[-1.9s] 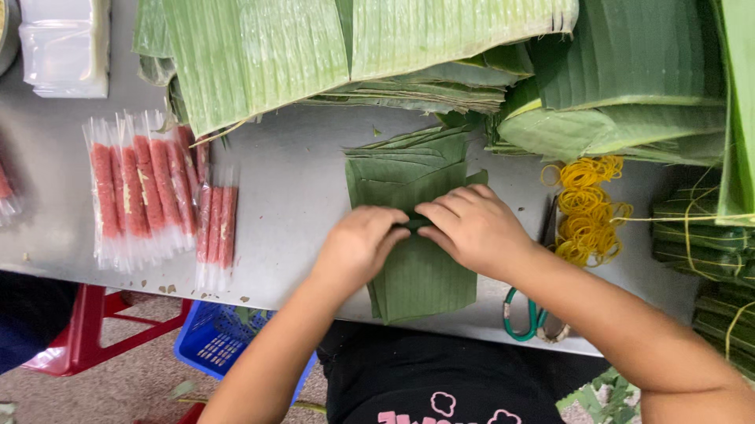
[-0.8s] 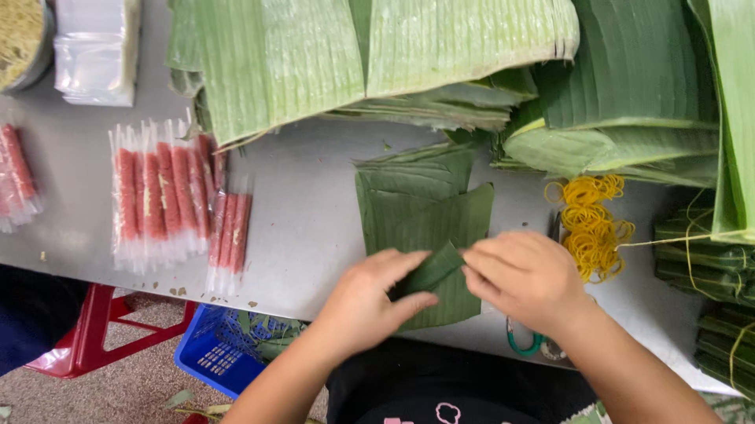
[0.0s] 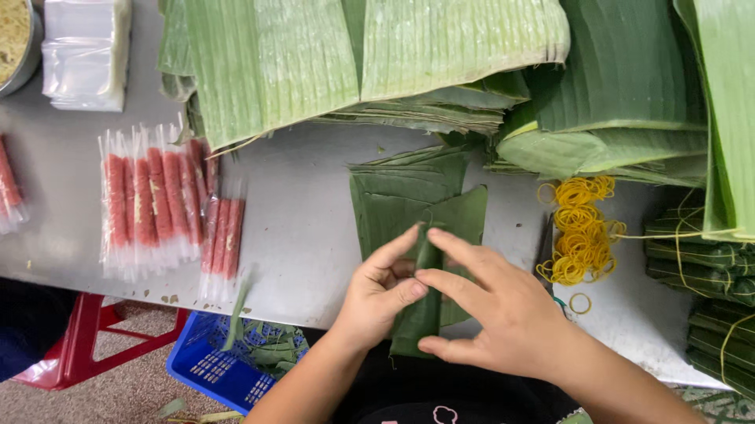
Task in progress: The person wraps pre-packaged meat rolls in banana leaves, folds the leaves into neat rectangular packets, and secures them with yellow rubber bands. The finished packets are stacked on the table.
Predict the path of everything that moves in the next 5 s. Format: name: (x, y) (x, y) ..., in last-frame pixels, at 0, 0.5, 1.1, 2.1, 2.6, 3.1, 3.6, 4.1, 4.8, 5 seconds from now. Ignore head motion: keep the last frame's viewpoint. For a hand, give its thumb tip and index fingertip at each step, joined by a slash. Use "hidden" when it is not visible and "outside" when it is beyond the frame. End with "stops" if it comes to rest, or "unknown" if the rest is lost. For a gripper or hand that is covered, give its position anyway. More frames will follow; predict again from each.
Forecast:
dark green banana leaf packet: (419, 292) (461, 296) (451, 326) (476, 314) (443, 295) (443, 273) (371, 237) (431, 283) (370, 291) (319, 242)
yellow rubber band: hidden hidden hidden hidden (463, 291) (431, 287) (407, 280) (420, 286) (374, 265) (360, 259)
left hand: (421, 286)/(414, 231) (447, 334)/(444, 242) (439, 318)/(477, 313) (470, 356)/(462, 274) (433, 348)/(438, 249) (449, 318)/(419, 227) (375, 278)/(395, 216) (446, 316)/(403, 231) (363, 332)/(365, 239) (331, 251)/(302, 196)
right hand: (426, 343)/(426, 271) (457, 328)/(450, 260) (444, 333)/(447, 312) (488, 264)/(475, 261) (479, 276)/(479, 274) (461, 339)/(460, 337) (455, 367)/(458, 352) (449, 315)/(416, 283) (410, 265)/(408, 253) (384, 143)/(386, 107)

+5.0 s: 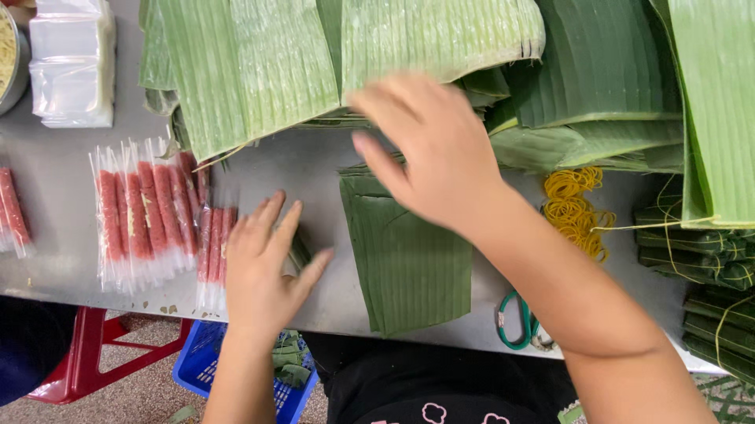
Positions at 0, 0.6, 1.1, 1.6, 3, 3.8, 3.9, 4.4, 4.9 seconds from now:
plastic-wrapped pink meat roll: (229, 236) (229, 236) (229, 236) (229, 236) (225, 234) (410, 279) (406, 278) hidden hidden
pale green banana leaf strip: hidden (298, 63) (238, 47) (380, 294) (411, 250) (411, 254) (411, 254) (410, 244) (411, 229)
yellow rubber band: (357, 262) (295, 240) stops
left hand: (323, 252)/(290, 199) outside outside (359, 259)/(380, 253) (238, 246)/(221, 239) (380, 280)/(375, 283) (384, 280)/(374, 285) (401, 270)/(398, 255) (413, 258)/(411, 240)
right hand: (365, 143)/(364, 107) (308, 53)/(348, 33) (316, 55)/(350, 28) (373, 270)/(349, 239) (410, 306)/(395, 284) (442, 284)/(460, 289) (435, 283)/(452, 280) (427, 280)/(421, 262) (437, 266)/(426, 247)

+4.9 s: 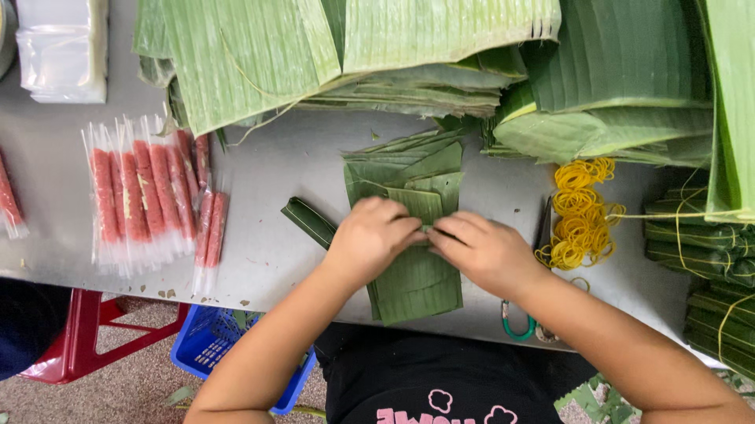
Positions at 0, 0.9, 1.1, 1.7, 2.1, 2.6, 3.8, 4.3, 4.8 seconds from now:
dark green banana leaf packet: hidden hidden (408, 258) (408, 250) (408, 246) (416, 242) (395, 191) (416, 245) (424, 262)
pale green banana leaf strip: (418, 214) (404, 245) (413, 245) hidden hidden hidden hidden hidden hidden
left hand: (419, 243)/(418, 226) (400, 299)/(407, 275) (397, 257)/(404, 243) (398, 247)/(400, 233) (399, 270)/(408, 246) (406, 261)/(408, 237) (390, 212)/(384, 176) (427, 268)/(428, 222) (442, 279)/(425, 220)
right hand: (442, 252)/(433, 233) (430, 270)/(421, 241) (428, 263)/(422, 238) (421, 273)/(416, 236) (418, 253)/(419, 241) (434, 266)/(427, 241) (418, 210)/(404, 177) (436, 246)/(420, 200) (431, 314)/(408, 257)

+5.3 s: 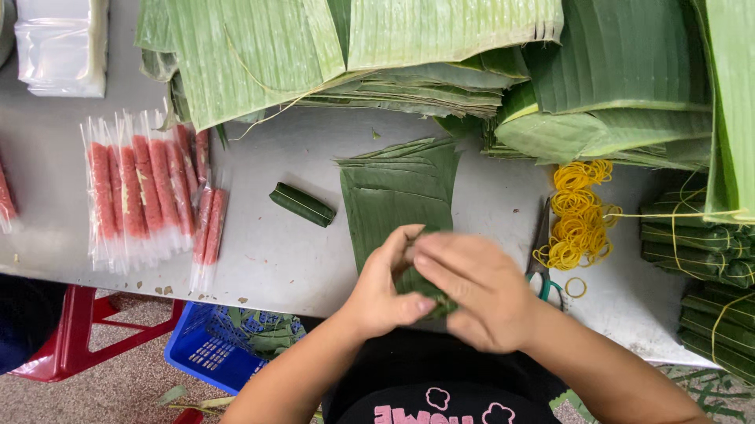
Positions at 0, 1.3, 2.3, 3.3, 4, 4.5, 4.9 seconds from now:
dark green banana leaf packet: (425, 283) (474, 326) (437, 268) (423, 259) (424, 255) (355, 305) (293, 189)
yellow rubber band: hidden hidden (458, 268) (412, 259) (419, 263) (357, 305) (326, 249)
left hand: (432, 306)/(431, 232) (466, 350)/(480, 277) (427, 323)/(441, 227) (418, 296)/(431, 216) (444, 306)/(402, 212) (352, 342)/(346, 246) (310, 229)/(280, 175)
right hand: (441, 294)/(425, 261) (485, 291)/(468, 284) (464, 271)/(465, 264) (437, 307)/(439, 296) (445, 305)/(422, 269) (418, 246)/(406, 249) (380, 32)/outside

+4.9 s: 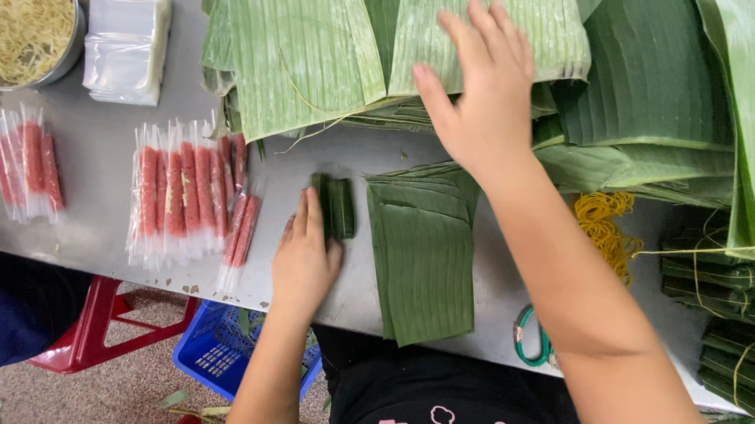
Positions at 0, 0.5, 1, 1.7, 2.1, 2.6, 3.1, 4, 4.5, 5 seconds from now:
plastic-wrapped pink meat roll: (247, 230) (247, 230) (247, 230) (247, 230) (247, 230) (247, 230) (247, 230) (394, 288) (421, 307) hidden
pale green banana leaf strip: hidden (403, 58) (220, 102) (438, 221) (418, 331) (433, 312) (455, 266) (421, 266) stops
yellow rubber band: (349, 265) (315, 199) stops
right hand: (419, 67)/(445, 15) (425, 30)/outside (415, 16)/(441, 4) (430, 234)/(418, 212) (447, 310)/(428, 271) (429, 255)/(462, 265) (475, 287)/(461, 261) (438, 312)/(438, 295) (451, 312)/(458, 315) (438, 312)/(431, 292)

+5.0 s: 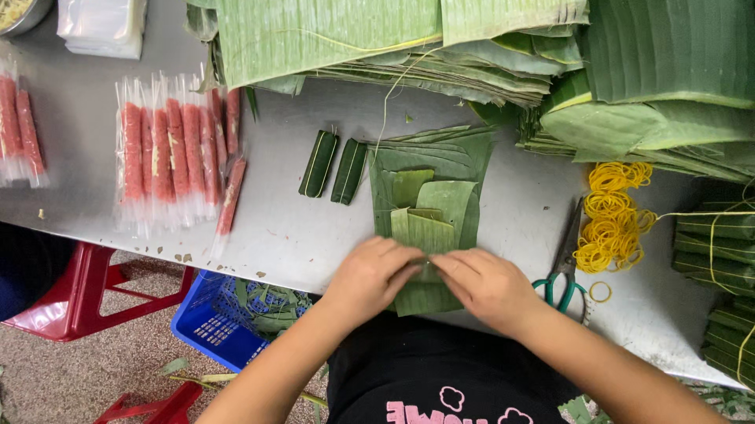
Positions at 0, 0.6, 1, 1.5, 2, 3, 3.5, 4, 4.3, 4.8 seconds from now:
dark green banana leaf packet: hidden hidden hidden hidden (430, 266) (431, 229) (427, 204) (437, 259) (456, 279) (467, 295)
pale green banana leaf strip: (427, 238) (427, 229) (427, 220) (417, 215) (433, 239) hidden hidden hidden hidden hidden
left hand: (416, 272)/(418, 257) (413, 242)/(411, 233) (416, 241)/(417, 225) (420, 319)/(421, 296) (420, 266)/(422, 250) (423, 249)/(424, 226) (430, 217)/(429, 183) (454, 278)/(454, 235) (470, 302)/(465, 224) (465, 315)/(475, 255)
right hand: (444, 282)/(437, 262) (444, 270)/(432, 244) (437, 241)/(432, 220) (428, 240)/(428, 218) (441, 273)/(440, 250) (440, 247)/(438, 219) (440, 220)/(438, 182) (470, 278)/(468, 232) (459, 325)/(452, 266) (469, 320)/(468, 278)

